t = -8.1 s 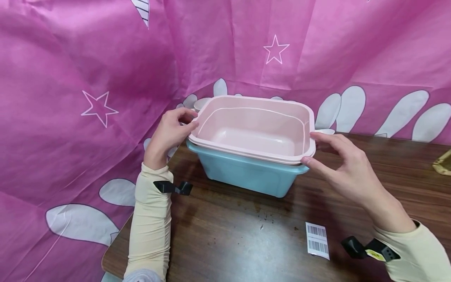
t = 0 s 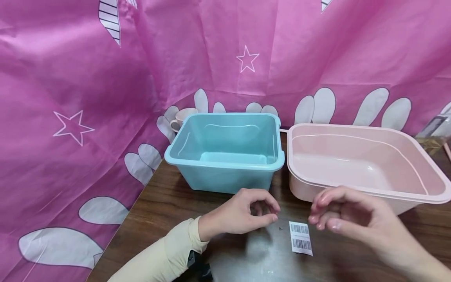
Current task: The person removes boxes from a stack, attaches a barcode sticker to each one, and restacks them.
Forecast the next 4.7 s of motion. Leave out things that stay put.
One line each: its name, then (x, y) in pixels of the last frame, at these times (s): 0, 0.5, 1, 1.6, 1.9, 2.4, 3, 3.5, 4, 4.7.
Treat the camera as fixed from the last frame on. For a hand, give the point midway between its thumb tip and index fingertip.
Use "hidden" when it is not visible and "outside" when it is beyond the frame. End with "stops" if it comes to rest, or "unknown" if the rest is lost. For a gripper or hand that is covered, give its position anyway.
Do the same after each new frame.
barcode sticker: (299, 229) (299, 229) (299, 229) (300, 228) (304, 230) (303, 226) (304, 225) (305, 226) (305, 227) (302, 219)
backing sheet with barcode label: (301, 240) (301, 240) (300, 239) (301, 238) (301, 237) (300, 229) (301, 228) (302, 228) (302, 228) (298, 229)
left hand: (284, 220) (289, 226) (285, 225) (284, 225) (283, 224) (295, 225) stops
right hand: (333, 216) (311, 226) (308, 231) (304, 235) (304, 231) (304, 226) (305, 228) (303, 226) stops

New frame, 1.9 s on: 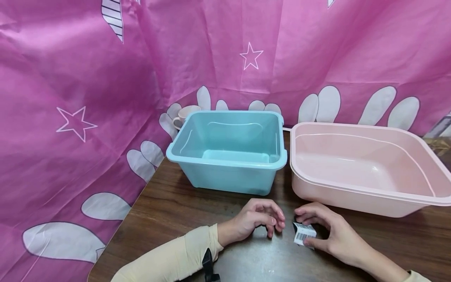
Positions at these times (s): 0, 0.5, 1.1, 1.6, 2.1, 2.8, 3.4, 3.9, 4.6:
barcode sticker: (306, 230) (305, 226) (306, 225) (307, 226) (306, 227) (303, 219) stops
left hand: (285, 224) (297, 225) stops

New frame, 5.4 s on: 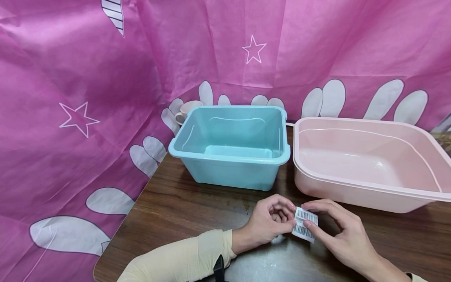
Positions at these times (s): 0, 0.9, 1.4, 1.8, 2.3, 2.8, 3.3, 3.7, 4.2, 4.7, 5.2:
backing sheet with barcode label: (304, 226) (304, 227) (304, 228) (304, 228) (304, 230) (304, 230) (304, 231) (303, 229) (297, 234) stops
right hand: (311, 219) (314, 217) (315, 216) (318, 216) (319, 214) (323, 211) (328, 209) (328, 208) (329, 208) (323, 209) (320, 214)

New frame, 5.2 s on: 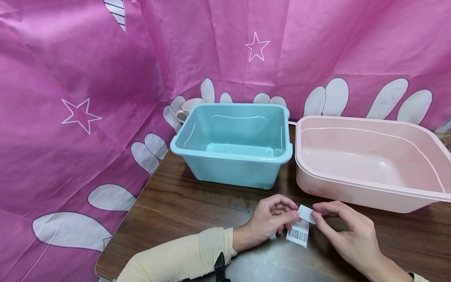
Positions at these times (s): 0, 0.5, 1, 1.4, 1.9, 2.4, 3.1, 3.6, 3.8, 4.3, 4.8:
barcode sticker: (307, 214) (303, 214) (303, 214) (303, 215) (303, 216) (304, 215) (304, 215) (304, 212) (303, 212) (301, 211) (280, 198)
left hand: (303, 215) (302, 212) (303, 213) (302, 213) (302, 213) (301, 211) (303, 213) (303, 215) (302, 214) (299, 211) (278, 199)
right hand: (322, 213) (320, 215) (318, 218) (318, 219) (317, 212) (315, 212) (317, 214) (319, 214) (318, 213) (316, 213) (294, 200)

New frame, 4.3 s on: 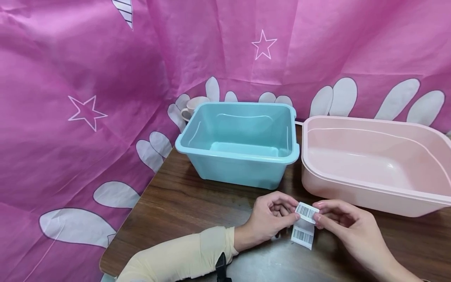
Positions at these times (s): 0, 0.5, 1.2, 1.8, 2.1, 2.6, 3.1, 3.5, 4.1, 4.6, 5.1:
barcode sticker: (307, 212) (285, 199) (251, 184) (236, 174) (237, 175) (235, 173) stops
left hand: (304, 213) (283, 200) (250, 188) (235, 178) (237, 179) (235, 178) (234, 178) (235, 178) (233, 177) (233, 177) (231, 173)
right hand: (321, 215) (299, 202) (261, 186) (249, 184) (246, 186) stops

